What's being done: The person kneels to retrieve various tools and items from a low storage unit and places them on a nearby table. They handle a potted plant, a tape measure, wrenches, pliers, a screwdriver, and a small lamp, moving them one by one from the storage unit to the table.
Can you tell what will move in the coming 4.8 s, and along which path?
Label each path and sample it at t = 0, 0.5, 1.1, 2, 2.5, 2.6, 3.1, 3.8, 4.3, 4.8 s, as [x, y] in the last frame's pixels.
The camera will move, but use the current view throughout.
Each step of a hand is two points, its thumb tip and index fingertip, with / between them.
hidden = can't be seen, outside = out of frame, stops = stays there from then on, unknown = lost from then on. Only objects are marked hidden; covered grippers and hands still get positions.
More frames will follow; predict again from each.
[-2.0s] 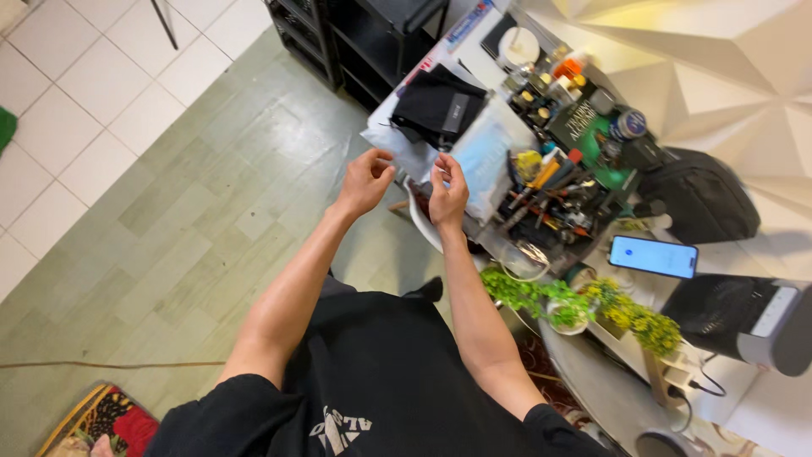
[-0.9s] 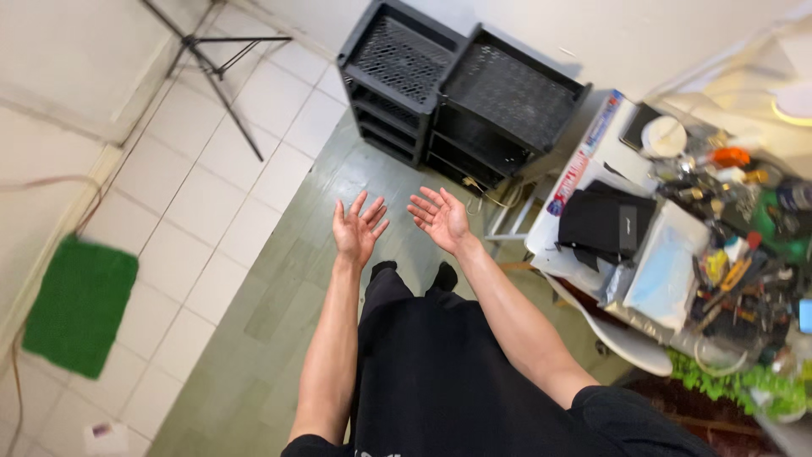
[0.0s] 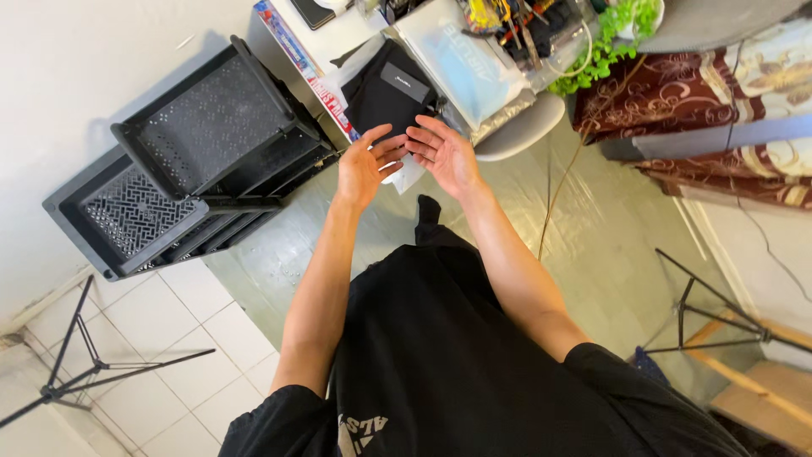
small white gooseneck lamp: [303, 48] [303, 48] outside [383, 61] [305, 250] [292, 273] [227, 299] [195, 289] [221, 251] [213, 223]
left hand: [363, 135]/[387, 128] [320, 57]/[328, 57] [323, 21]/[324, 37] [335, 85]/[329, 81] [301, 301]/[294, 298] [299, 317]/[292, 314] [248, 334]/[231, 339] [200, 288]/[182, 293] [215, 245]/[212, 245] [199, 227]/[191, 225]
right hand: [439, 125]/[419, 119] [358, 12]/[355, 7] outside outside [296, 215]/[291, 212] [276, 249]/[274, 243] [204, 292]/[212, 279] [183, 278]/[188, 265] [223, 255]/[222, 248] [228, 240]/[229, 238]

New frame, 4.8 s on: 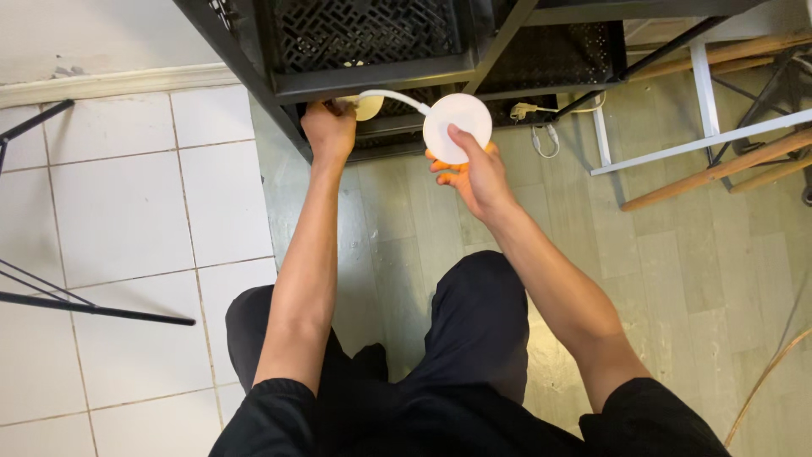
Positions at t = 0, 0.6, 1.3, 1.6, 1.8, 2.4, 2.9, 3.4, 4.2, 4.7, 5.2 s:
small white gooseneck lamp: [403, 99] [396, 109] [372, 48] [369, 37] [366, 40] [346, 54] [345, 29] stops
left hand: [347, 107]/[333, 98] [349, 115]/[336, 102] [339, 114]/[336, 98] [333, 99]/[326, 87] [328, 90]/[323, 79] [321, 78]/[316, 65] [343, 139]/[313, 114] [475, 88]/[374, 40] unknown
right hand: [457, 130]/[440, 134] [436, 129]/[427, 140] [411, 61]/[402, 57] [410, 47]/[400, 36] [405, 36]/[389, 27] [393, 36]/[377, 23] [373, 118]/[370, 105] [525, 114]/[502, 73] unknown

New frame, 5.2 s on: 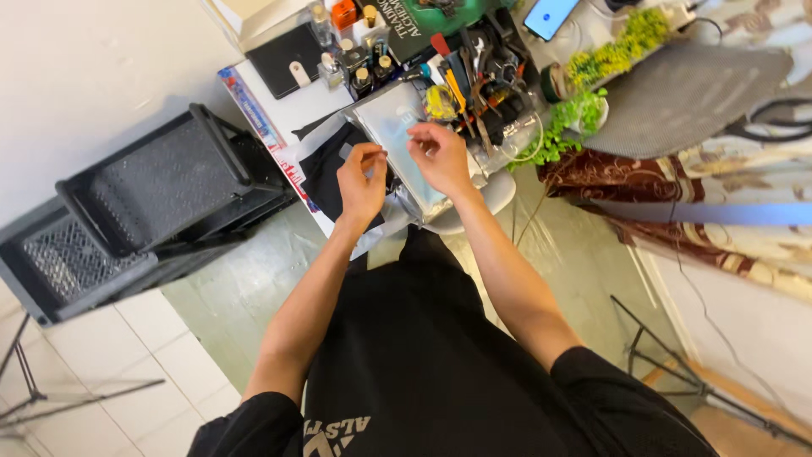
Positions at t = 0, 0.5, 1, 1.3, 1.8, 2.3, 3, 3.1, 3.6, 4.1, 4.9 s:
blue, black and silver squeeze tube: [409, 71] [373, 26] outside [448, 31] [333, 266] outside outside outside outside outside outside
left hand: [382, 156]/[378, 148] [359, 124]/[357, 124] [403, 71]/[378, 54] [415, 93]/[398, 76] [332, 278]/[323, 268] [268, 420]/[261, 409] [146, 421]/[148, 417] [138, 412]/[135, 408] [103, 379]/[99, 371] [72, 424]/[71, 408] [77, 423]/[75, 412]
right hand: [409, 146]/[410, 134] [376, 42]/[378, 27] [434, 1]/[438, 1] [457, 44]/[453, 49] [352, 206]/[347, 209] [248, 414]/[247, 405] [116, 453]/[122, 442] [91, 446]/[99, 437] [51, 356]/[54, 352] [63, 331]/[71, 327] [76, 328]/[84, 323]

